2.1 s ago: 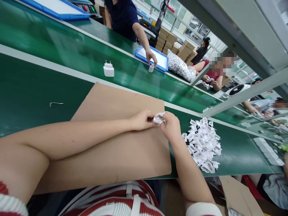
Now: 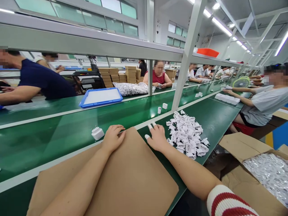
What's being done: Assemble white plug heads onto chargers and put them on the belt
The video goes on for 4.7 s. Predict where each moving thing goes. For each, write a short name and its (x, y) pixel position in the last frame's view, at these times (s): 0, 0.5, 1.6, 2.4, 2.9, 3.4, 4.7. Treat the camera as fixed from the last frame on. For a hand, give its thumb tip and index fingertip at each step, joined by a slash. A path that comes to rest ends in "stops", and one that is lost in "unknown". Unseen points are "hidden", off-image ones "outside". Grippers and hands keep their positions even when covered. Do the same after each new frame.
white charger body: (159, 110) (159, 110) (159, 110) (132, 146) (127, 152) (129, 151) (130, 151)
white two-pin plug head: hidden hidden (131, 168) (144, 135) (133, 145) (139, 140) (134, 145)
left hand: (125, 131)/(126, 130) (126, 132)/(126, 132) (147, 119)/(139, 114) (134, 146)/(132, 140) (137, 151)/(132, 152) (137, 152)/(133, 147) (136, 151)/(132, 153)
right hand: (147, 135)/(148, 127) (161, 131)/(158, 127) (133, 175)/(130, 168) (140, 135)/(141, 134) (129, 147)/(132, 142) (136, 139)/(137, 134) (137, 145)/(133, 147)

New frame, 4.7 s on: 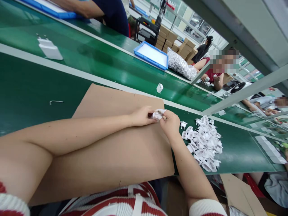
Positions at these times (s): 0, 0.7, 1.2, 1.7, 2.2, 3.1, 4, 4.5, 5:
white charger body: (156, 116) (148, 83) (97, 61) stops
white two-pin plug head: (159, 115) (151, 79) (95, 53) stops
white charger body: (160, 88) (160, 88) (155, 88) (156, 112) (154, 114) (152, 116) (163, 121) (163, 123) (151, 85)
white two-pin plug head: (183, 125) (174, 122) (165, 120) (167, 115) (166, 114) (156, 114) (162, 117) (164, 119) (150, 81)
left hand: (159, 120)/(154, 119) (142, 86)/(138, 77) (150, 88)/(150, 87) (155, 116)/(154, 110) (155, 121)/(155, 116) (157, 122)/(152, 119) (156, 123)/(157, 115) (154, 120)/(151, 120) (146, 85)/(142, 85)
right hand: (161, 117)/(157, 115) (182, 125)/(178, 121) (163, 122)/(161, 116) (168, 112)/(165, 111) (168, 112)/(166, 110) (158, 117)/(152, 114) (159, 119)/(152, 114) (157, 118)/(154, 110) (183, 136)/(192, 130)

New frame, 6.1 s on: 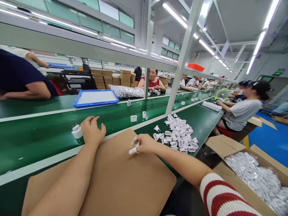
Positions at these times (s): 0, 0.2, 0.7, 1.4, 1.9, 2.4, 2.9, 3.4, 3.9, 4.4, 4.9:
white charger body: (134, 119) (134, 119) (134, 119) (130, 144) (124, 147) (125, 148) (125, 148) (127, 148) (126, 143) (58, 139) (38, 146)
white two-pin plug head: (136, 146) (130, 148) (138, 133) (134, 137) (129, 142) (128, 143) (128, 143) (128, 144) (126, 139) (55, 136) (32, 141)
white charger body: (144, 115) (144, 115) (144, 115) (144, 115) (144, 115) (144, 115) (144, 115) (144, 115) (144, 115) (144, 115) (113, 128)
white two-pin plug head: (157, 128) (157, 128) (157, 128) (157, 128) (157, 128) (157, 128) (157, 128) (157, 128) (157, 128) (150, 129) (140, 130)
left hand: (102, 124)/(97, 118) (104, 126)/(103, 120) (112, 125)/(109, 120) (134, 147)/(131, 143) (134, 147)/(130, 147) (133, 148)/(129, 147) (134, 148)/(129, 149) (133, 148)/(127, 151) (127, 143)/(125, 141) (72, 134)/(55, 134) (108, 132)/(105, 130)
right hand: (131, 153)/(132, 144) (132, 153)/(128, 152) (138, 133)/(138, 132) (135, 137)/(132, 136) (135, 142)/(128, 145) (135, 143)/(129, 144) (136, 141)/(131, 144) (135, 140)/(132, 143) (134, 137)/(132, 130) (150, 132)/(148, 127) (140, 129)/(136, 128)

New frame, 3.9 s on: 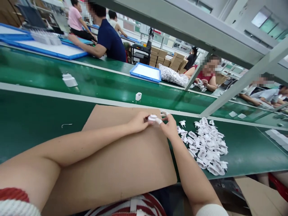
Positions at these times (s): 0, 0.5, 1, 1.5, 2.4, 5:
white charger body: (152, 119) (116, 91) (107, 90) (107, 90) (107, 90) hidden
white two-pin plug head: (153, 116) (115, 88) (106, 85) (106, 85) (106, 85) hidden
white charger body: (138, 97) (138, 97) (146, 100) (146, 120) (142, 119) (114, 87)
white two-pin plug head: (182, 124) (177, 120) (169, 116) (155, 118) (150, 118) (112, 82)
left hand: (152, 120)/(151, 118) (123, 93)/(116, 87) (143, 104)/(142, 101) (153, 127)/(152, 123) (154, 126)/(151, 123) unknown
right hand: (160, 119)/(161, 112) (176, 124)/(175, 118) (169, 116)/(166, 112) (157, 119)/(156, 115) (156, 121)/(152, 121) (147, 125)/(148, 120)

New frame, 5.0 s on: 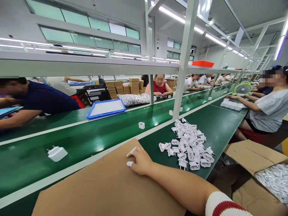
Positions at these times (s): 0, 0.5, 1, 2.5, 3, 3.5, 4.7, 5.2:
white charger body: (142, 125) (142, 125) (142, 125) (115, 132) (129, 157) (129, 158) (123, 162) (125, 165)
white two-pin plug head: (162, 147) (162, 147) (160, 145) (136, 151) (134, 147) (127, 153) (124, 158) (127, 160)
right hand: (128, 165)/(126, 158) (127, 166)/(126, 160) (166, 153)/(158, 148) (133, 152)/(136, 140) (134, 149)/(137, 140) (130, 150)/(133, 148) (140, 154)/(137, 156) (139, 155)/(139, 157)

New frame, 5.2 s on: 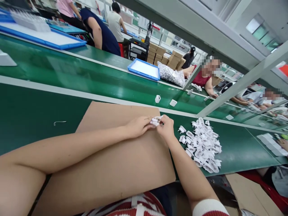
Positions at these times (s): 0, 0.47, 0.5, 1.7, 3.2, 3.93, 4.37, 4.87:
white charger body: (153, 123) (157, 122) (156, 118) (83, 79) stops
white two-pin plug head: (156, 121) (159, 118) (157, 114) (80, 74) stops
white charger body: (158, 99) (158, 99) (158, 99) (154, 121) (146, 121) (148, 123) (154, 125) (144, 93)
white two-pin plug head: (182, 129) (182, 129) (182, 129) (170, 118) (154, 122) (154, 121) (155, 122) (143, 90)
left hand: (153, 124)/(156, 119) (153, 120)/(154, 118) (152, 116)/(152, 114) (155, 124)/(149, 119) (154, 128)/(151, 126) (154, 128)/(155, 119) (150, 127)/(149, 124) (143, 94)/(141, 93)
right hand: (158, 123)/(158, 124) (159, 121)/(161, 116) (163, 121)/(166, 115) (167, 117)/(166, 115) (154, 122)/(150, 121) (155, 124)/(152, 122) (153, 124)/(150, 123) (190, 141)/(186, 134)

